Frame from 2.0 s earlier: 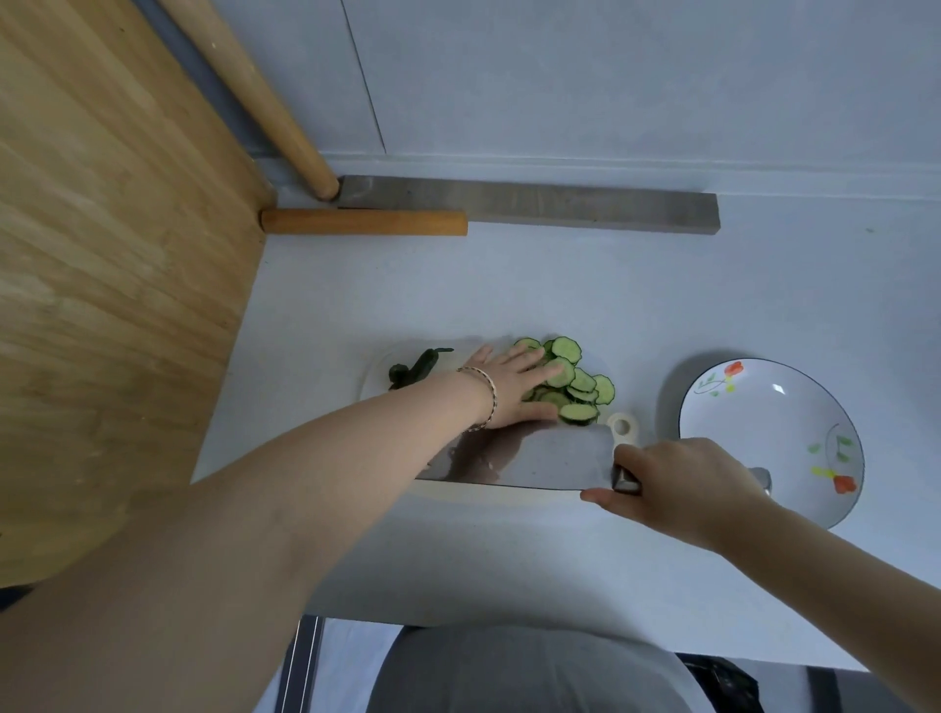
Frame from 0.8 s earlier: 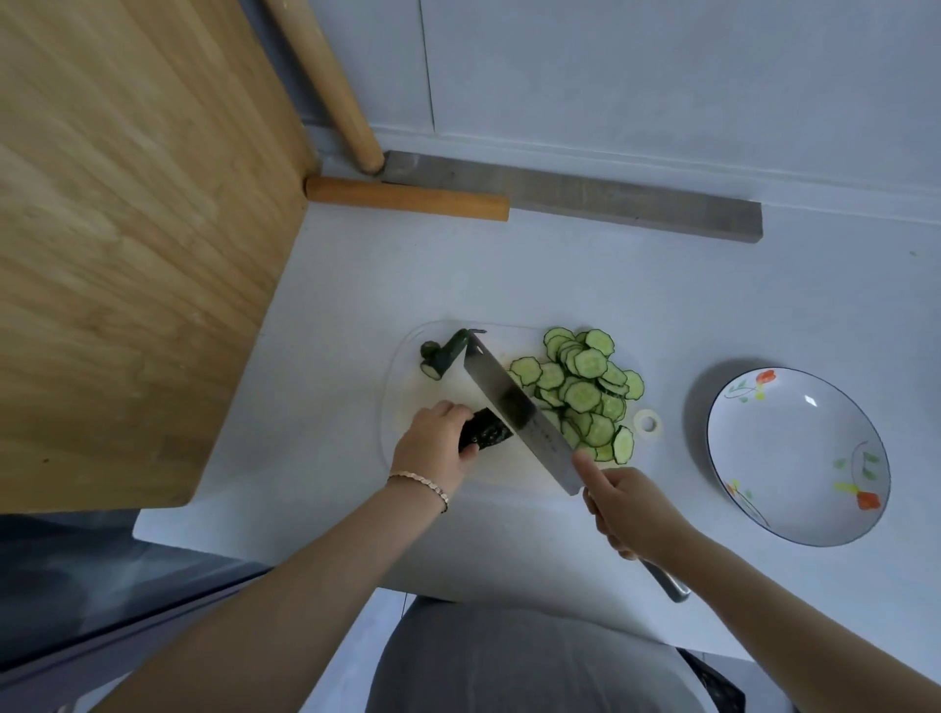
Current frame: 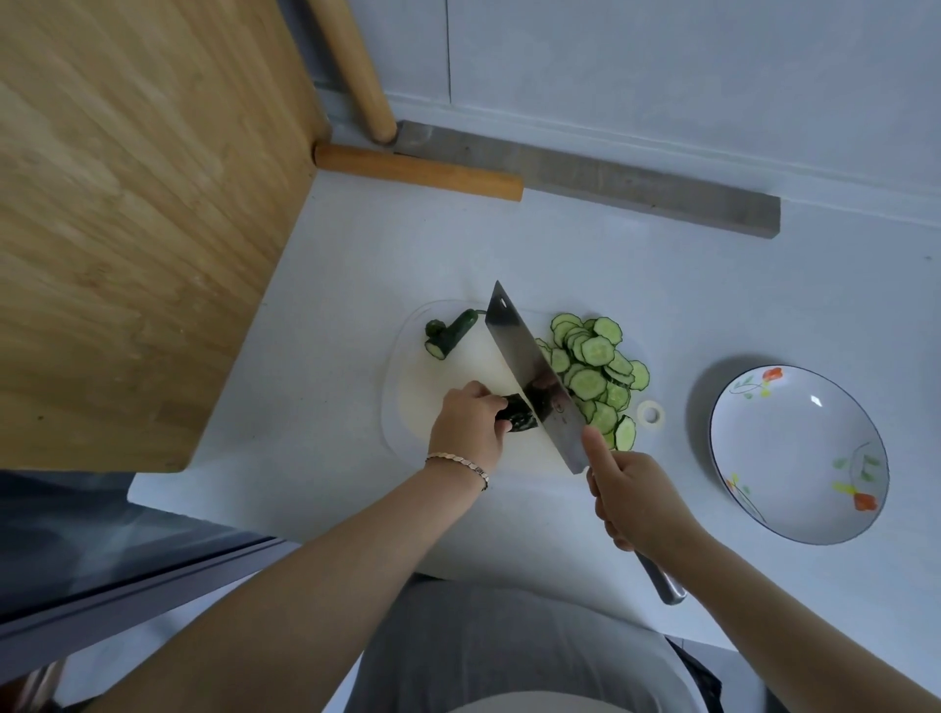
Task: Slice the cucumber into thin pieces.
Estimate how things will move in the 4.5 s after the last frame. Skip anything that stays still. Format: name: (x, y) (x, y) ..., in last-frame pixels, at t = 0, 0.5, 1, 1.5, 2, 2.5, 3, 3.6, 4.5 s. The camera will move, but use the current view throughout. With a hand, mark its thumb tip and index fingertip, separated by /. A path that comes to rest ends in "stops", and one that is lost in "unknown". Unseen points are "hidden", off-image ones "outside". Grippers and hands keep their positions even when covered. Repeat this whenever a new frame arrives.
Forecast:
steel cleaver: (548, 397) (541, 409) (543, 399) (539, 398) (537, 397) (525, 398) (536, 393) (533, 400) (523, 395)
right hand: (578, 426)/(602, 489) (571, 443)/(602, 500) (571, 430)/(588, 487) (571, 433)/(590, 491) (567, 434)/(591, 492) (549, 433)/(575, 484) (566, 428)/(590, 488) (559, 432)/(580, 487) (545, 428)/(569, 479)

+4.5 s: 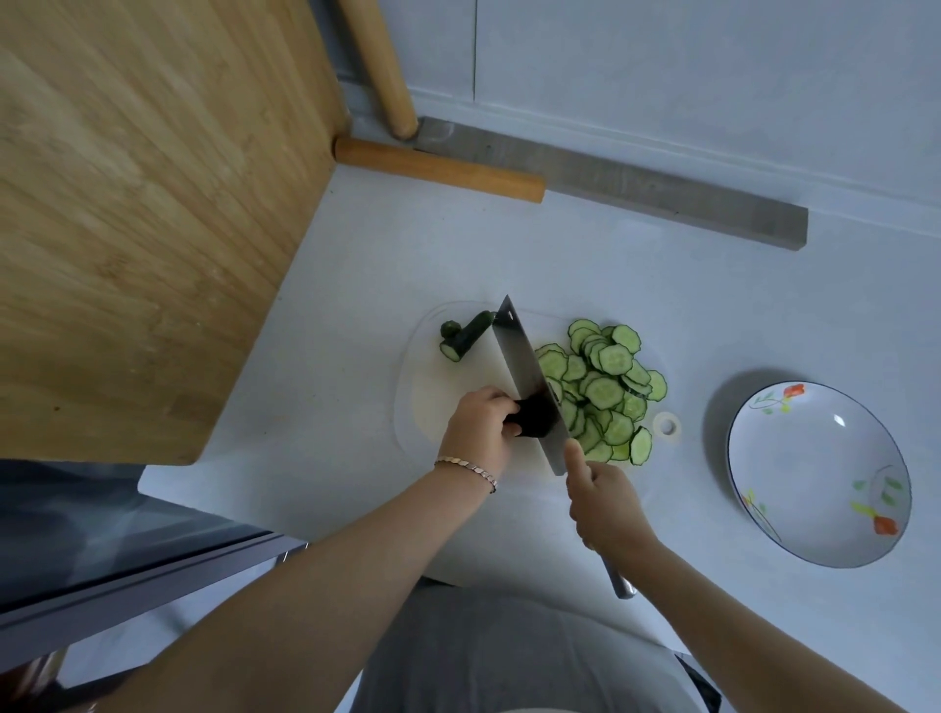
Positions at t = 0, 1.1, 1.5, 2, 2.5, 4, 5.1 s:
steel cleaver: (540, 403) (545, 404) (560, 394) (546, 407) (563, 395) (540, 400) (534, 399)
right hand: (561, 438)/(584, 490) (567, 441)/(584, 495) (589, 433)/(619, 492) (568, 448)/(594, 502) (591, 437)/(615, 498) (563, 436)/(590, 493) (553, 433)/(583, 485)

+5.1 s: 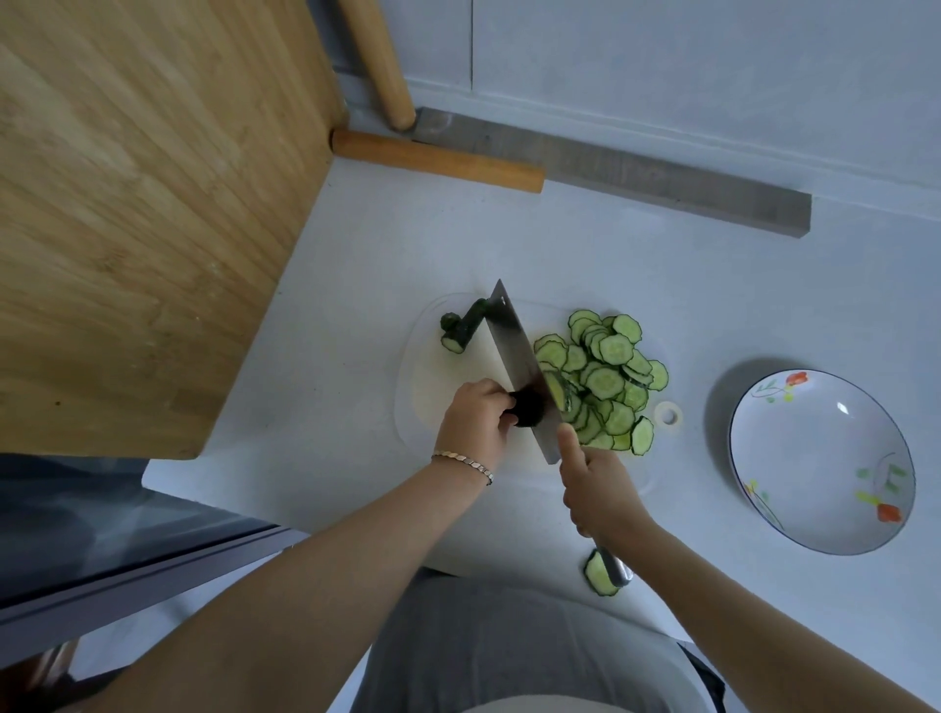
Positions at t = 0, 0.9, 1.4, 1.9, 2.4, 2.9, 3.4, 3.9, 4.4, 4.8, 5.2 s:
steel cleaver: (534, 390) (639, 393) (649, 385) (652, 410) (653, 415) (619, 428) (638, 400) (585, 390) (534, 427) (546, 429) (564, 379)
thick dark green cucumber piece: (522, 407) (527, 414) (527, 414) (527, 414) (527, 414) (527, 414) (527, 414) (501, 401) (460, 392) (457, 404) (506, 404)
single cucumber slice: (598, 575) (623, 584) (591, 411) hidden hidden hidden hidden hidden hidden hidden hidden
left hand: (505, 408)/(507, 401) (605, 572)/(612, 540) (578, 407)/(561, 391) (626, 391)/(622, 359) (646, 425)/(656, 349) (644, 386)/(656, 345) (473, 300)/(476, 294) (502, 412)/(498, 393) (465, 402)/(459, 384) (462, 413)/(455, 388) (501, 407)/(503, 388)
right hand: (554, 423)/(584, 474) (672, 411)/(696, 481) (680, 409)/(713, 475) (661, 425)/(709, 456) (660, 434)/(706, 438) (657, 466)/(695, 442) (698, 441)/(766, 487) (618, 424)/(652, 482) (560, 460)/(582, 520) (575, 460)/(598, 519) (595, 413)/(612, 482)

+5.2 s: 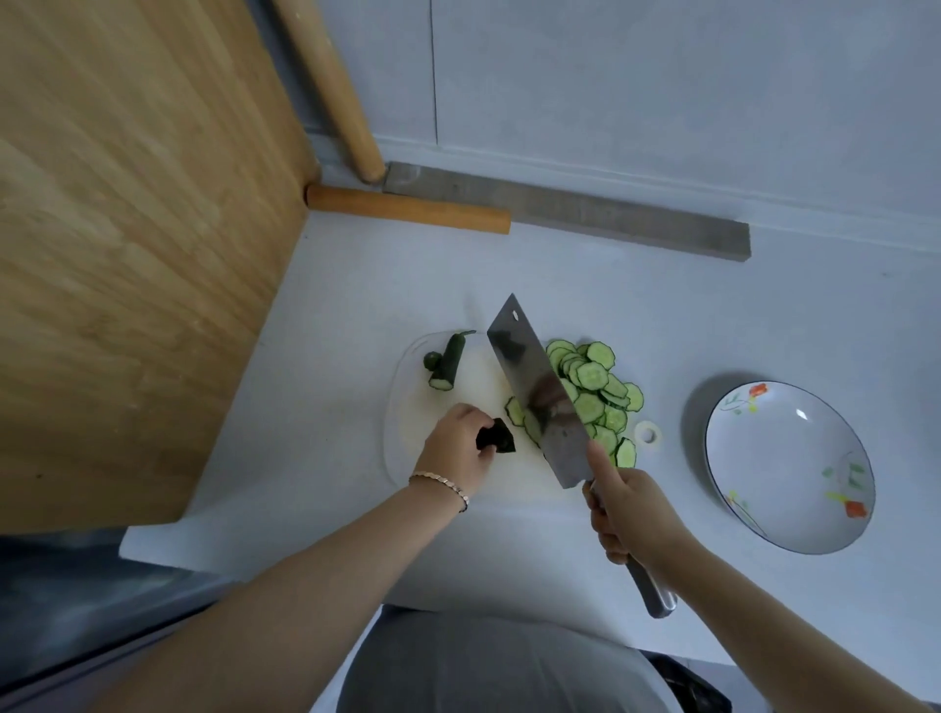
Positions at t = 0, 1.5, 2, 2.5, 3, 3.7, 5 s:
steel cleaver: (548, 409) (529, 407) (537, 412) (531, 422) (526, 417) (531, 414) (530, 410)
right hand: (581, 439)/(603, 504) (552, 437)/(571, 494) (564, 445)/(592, 502) (557, 459)/(582, 515) (550, 448)/(570, 502) (561, 448)/(590, 502) (558, 444)/(586, 502)

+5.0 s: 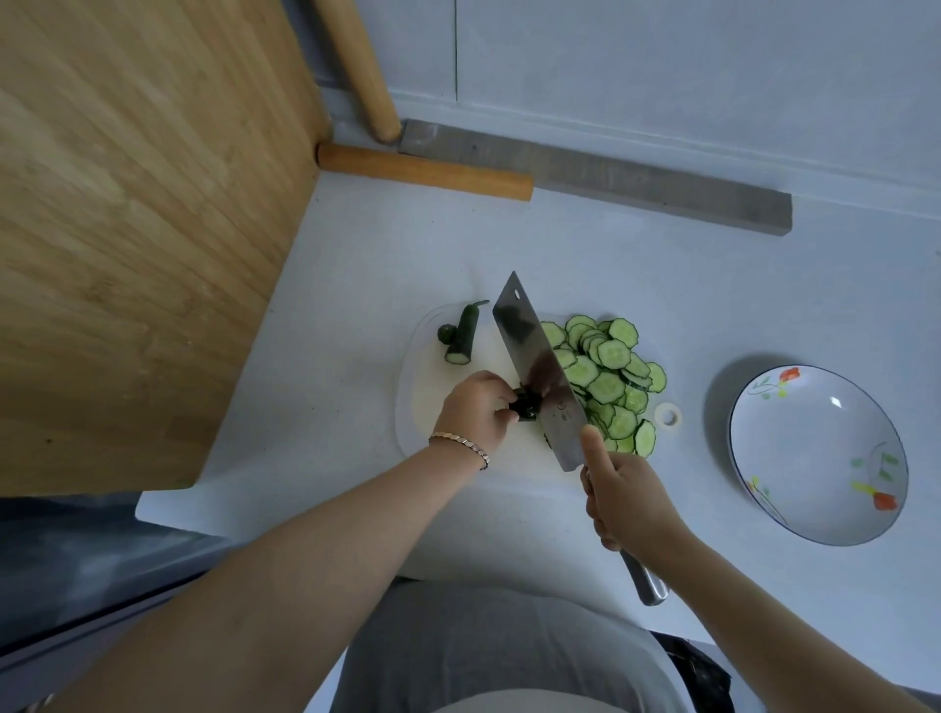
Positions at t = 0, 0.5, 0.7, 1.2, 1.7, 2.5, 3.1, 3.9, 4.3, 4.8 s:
steel cleaver: (548, 388) (531, 392) (532, 394) (553, 389) (553, 390) (525, 393) (567, 381) (541, 388) (533, 391) (531, 385)
left hand: (512, 409)/(513, 397) (509, 412)/(510, 399) (508, 417)/(506, 395) (507, 413)/(511, 404) (534, 431)/(524, 401) (508, 422)/(506, 404) (515, 416)/(509, 400) (515, 413)/(510, 401) (510, 412)/(510, 404) (507, 415)/(512, 400)
right hand: (577, 425)/(604, 486) (553, 423)/(581, 478) (554, 426)/(574, 482) (580, 426)/(592, 485) (579, 422)/(595, 481) (546, 426)/(557, 480) (596, 411)/(607, 481) (568, 426)/(594, 489) (556, 423)/(578, 484) (554, 418)/(563, 473)

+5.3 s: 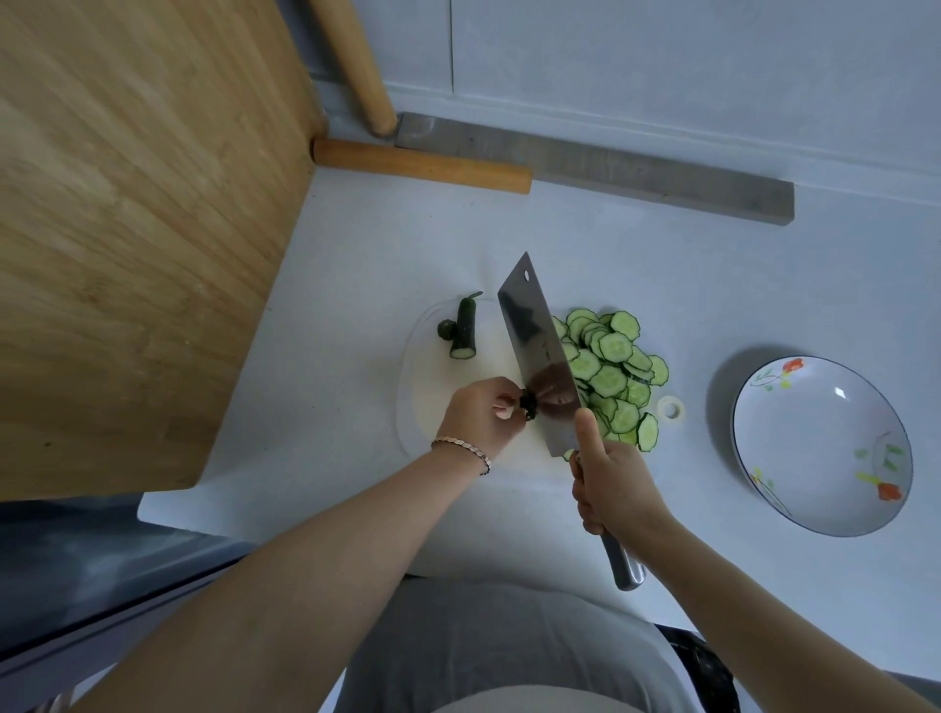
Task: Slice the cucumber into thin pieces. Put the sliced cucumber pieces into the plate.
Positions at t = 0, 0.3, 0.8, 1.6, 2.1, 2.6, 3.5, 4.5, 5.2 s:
steel cleaver: (547, 373) (549, 384) (544, 389) (558, 381) (547, 374) (540, 377) (540, 369) (863, 481) (912, 503)
bunch of cucumber slices: hidden hidden hidden hidden hidden hidden (580, 406) (878, 483) hidden
left hand: (514, 408)/(518, 403) (519, 407)/(521, 402) (516, 404)/(513, 400) (515, 405)/(517, 401) (510, 405)/(516, 400) (515, 404)/(516, 400) (523, 406)/(517, 407) (893, 498)/(885, 434) (887, 438)/(894, 386)
right hand: (573, 407)/(589, 470) (576, 420)/(592, 483) (568, 423)/(584, 486) (581, 417)/(595, 478) (573, 409)/(586, 472) (565, 411)/(579, 473) (557, 406)/(560, 465) (875, 496)/(938, 534) outside

